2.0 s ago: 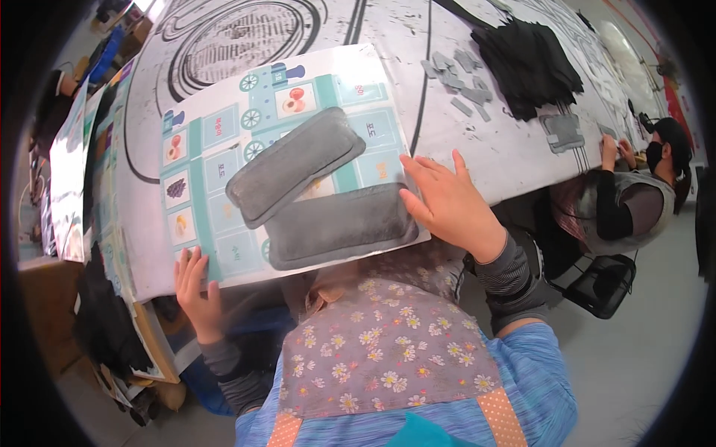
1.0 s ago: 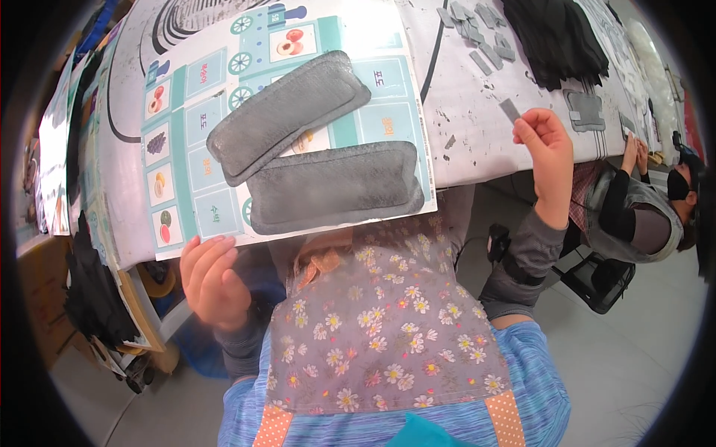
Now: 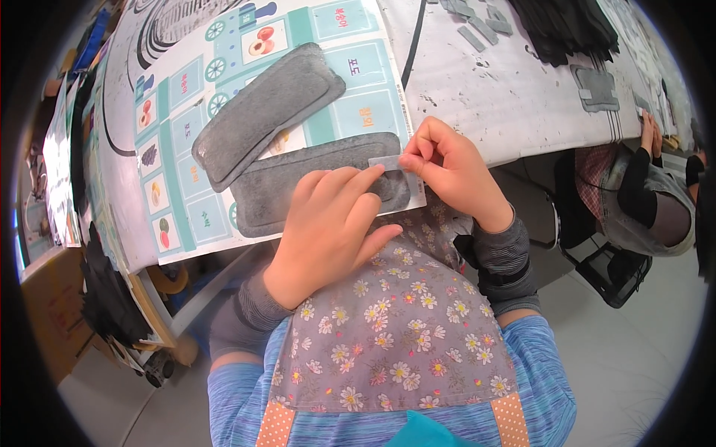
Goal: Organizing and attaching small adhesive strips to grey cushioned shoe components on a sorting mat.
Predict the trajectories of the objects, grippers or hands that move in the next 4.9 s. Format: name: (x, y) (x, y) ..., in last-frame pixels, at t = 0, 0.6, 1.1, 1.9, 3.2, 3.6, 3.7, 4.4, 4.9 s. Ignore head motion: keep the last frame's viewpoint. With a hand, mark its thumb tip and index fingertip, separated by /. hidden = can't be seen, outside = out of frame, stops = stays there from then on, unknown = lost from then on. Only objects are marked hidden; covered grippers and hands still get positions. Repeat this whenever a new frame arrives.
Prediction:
small grey adhesive strip: (471, 38) (471, 38) (474, 35) (223, 211) (226, 202) (233, 198) (238, 197) stops
left hand: (390, 232)/(366, 215) (394, 218)/(375, 203) (376, 233)/(377, 203) (227, 223)/(212, 219) (251, 222)/(233, 211) (261, 216)/(250, 195) (266, 218)/(258, 191) (273, 223)/(258, 190) (244, 232)/(231, 207)
right hand: (404, 161)/(426, 156) (404, 160)/(414, 153) (479, 38)/(492, 38) (256, 180)/(254, 167) (248, 184)/(248, 170) (259, 174)/(254, 163) (269, 162)/(270, 150) (435, 141)/(442, 136) (484, 34)/(498, 36)

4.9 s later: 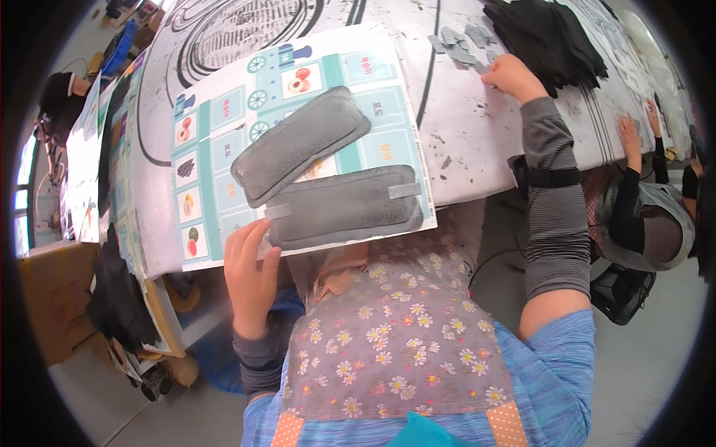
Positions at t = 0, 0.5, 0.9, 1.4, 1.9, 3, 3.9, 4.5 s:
small grey adhesive strip: (481, 69) (424, 115) (311, 220) (344, 98) (339, 103) stops
small grey adhesive strip: (483, 70) (421, 124) (313, 227) (289, 129) hidden (310, 128) (249, 169) (247, 176)
left hand: (274, 246)/(265, 222) (323, 235)/(319, 214) (313, 238)/(307, 224) (270, 136)/(273, 127) (321, 134)/(331, 118) (301, 134)/(302, 122) (222, 182)/(226, 169) (236, 196)/(239, 187)
right hand: (483, 78)/(495, 78) (353, 215)/(328, 198) (346, 222)/(339, 212) (352, 88)/(355, 88) (343, 98)/(347, 96) (357, 77)/(376, 75) (252, 157)/(263, 151) (256, 162)/(265, 153)

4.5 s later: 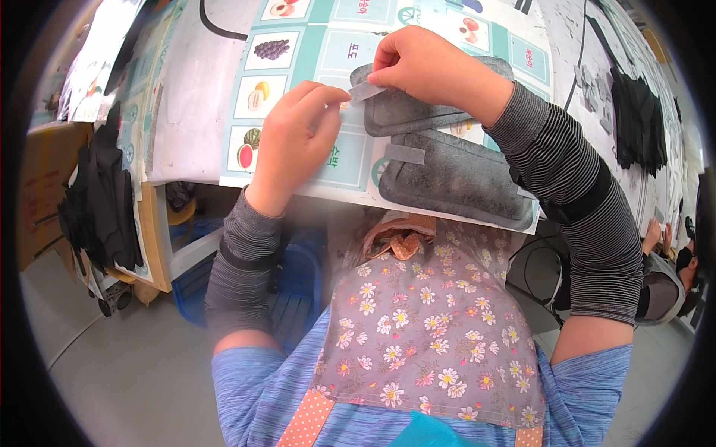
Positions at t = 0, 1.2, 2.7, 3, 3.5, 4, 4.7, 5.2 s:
grey cushioned pad: (425, 103) (425, 103) (414, 81) (418, 84) (424, 80) (438, 65) (659, 126) (638, 214)
small grey adhesive strip: (512, 84) (512, 84) (478, 71) (482, 71) (488, 65) (497, 41) hidden hidden
small grey adhesive strip: (365, 92) (376, 91) (365, 87) (369, 86) (373, 91) (380, 88) (658, 111) hidden
left hand: (334, 109)/(344, 99) (354, 114)/(369, 102) (383, 163)/(392, 151) (386, 161)/(397, 154) (388, 158)/(397, 155) (387, 160)/(394, 155) (377, 163)/(386, 155) (362, 154)/(369, 149)
right hand: (373, 80)/(385, 76) (389, 75)/(391, 61) (496, 75)/(503, 73) (498, 72)/(506, 72) (498, 61)/(504, 70) (504, 30)/(507, 17) (675, 206)/(676, 194) (634, 211)/(632, 207)

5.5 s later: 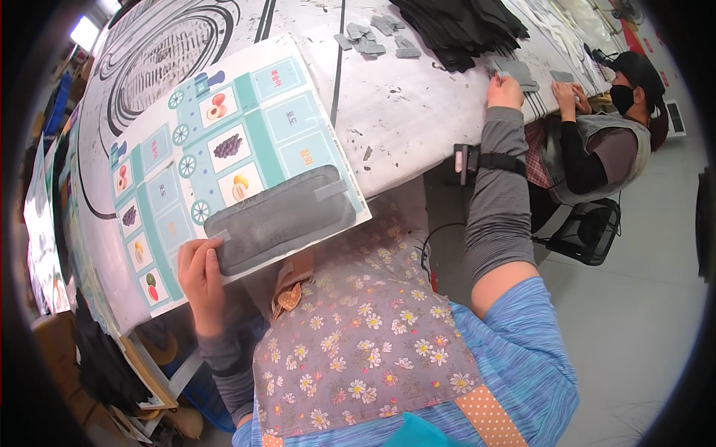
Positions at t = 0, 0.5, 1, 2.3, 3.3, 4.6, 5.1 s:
grey cushioned pad: (281, 219) (281, 219) (282, 221) (330, 157) (325, 168) (335, 169) (458, 111)
laminated fruit-train mat: (226, 165) (226, 165) (226, 165) (226, 165) (203, 187) (161, 194) (157, 191)
small grey adhesive strip: (330, 190) (330, 190) (333, 190) (395, 164) (383, 195) (393, 192) (475, 154)
small grey adhesive strip: (222, 237) (222, 237) (222, 237) (266, 133) (266, 138) (280, 132) hidden
left hand: (209, 251)/(216, 242) (215, 247)/(220, 241) (214, 247)/(219, 241) (195, 248)/(206, 243) (229, 300)/(228, 302) (160, 290)/(159, 273) (146, 294)/(147, 279)
right hand: (488, 78)/(499, 82) (387, 147)/(388, 141) (356, 180)/(363, 180) (394, 164)/(384, 146) (389, 184)/(368, 156) (393, 188)/(375, 154) (476, 153)/(473, 117)

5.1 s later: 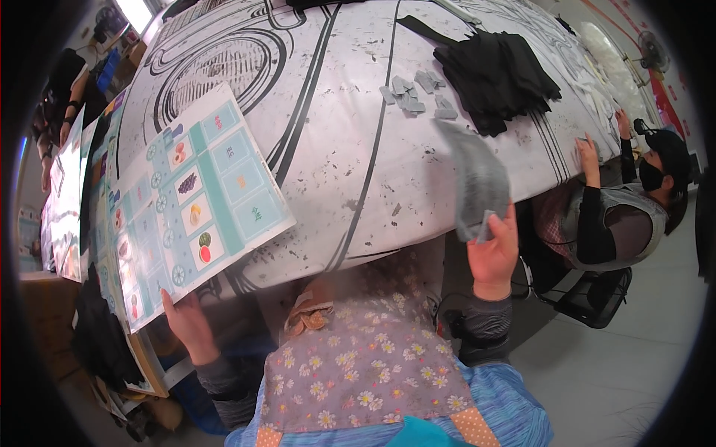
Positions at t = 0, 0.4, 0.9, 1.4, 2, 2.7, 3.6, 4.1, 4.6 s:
grey cushioned pad: (479, 181) (491, 182) (492, 163) (466, 170) stops
laminated fruit-train mat: (190, 201) (189, 198) (193, 199) (191, 199) (180, 211) (183, 218) (133, 208) stops
small grey adhesive strip: (488, 225) (472, 195) (481, 174) (438, 184) stops
left hand: (163, 292)/(166, 278) (167, 287)/(170, 276) (177, 287)/(175, 274) (168, 284)/(173, 273) (181, 283)/(183, 273) (235, 277)/(249, 261) (156, 247)/(167, 228) (161, 256)/(147, 200) (143, 224)/(174, 157)
right hand: (491, 219)/(493, 184) (484, 196)/(493, 186) (499, 172)/(475, 183) (504, 177)/(480, 192) (382, 232)/(385, 237) (276, 242)/(270, 248) (281, 278)/(286, 274) (240, 316)/(190, 229) (297, 283)/(272, 204)

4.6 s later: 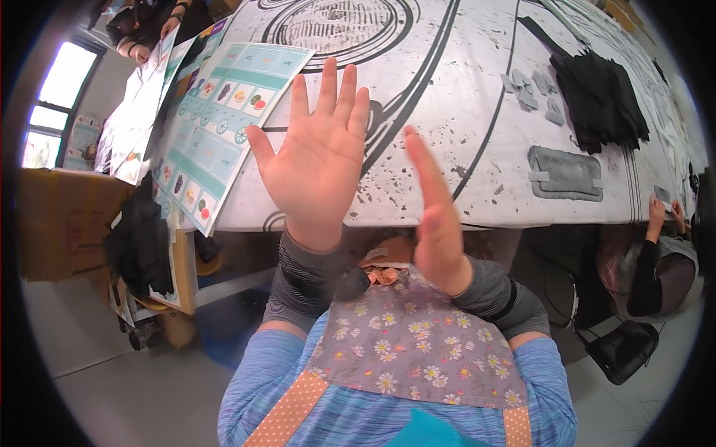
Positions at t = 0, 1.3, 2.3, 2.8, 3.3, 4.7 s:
left hand: (247, 123)/(302, 70) (317, 148)/(387, 128) (345, 184)/(344, 171) (347, 188)/(348, 182) (350, 186)/(350, 182) (371, 179)/(367, 171)
right hand: (421, 218)/(408, 139) (358, 223)/(351, 169) (542, 115)/(549, 107) (533, 86)/(536, 75) (542, 104)/(551, 107) (440, 196)/(427, 193)

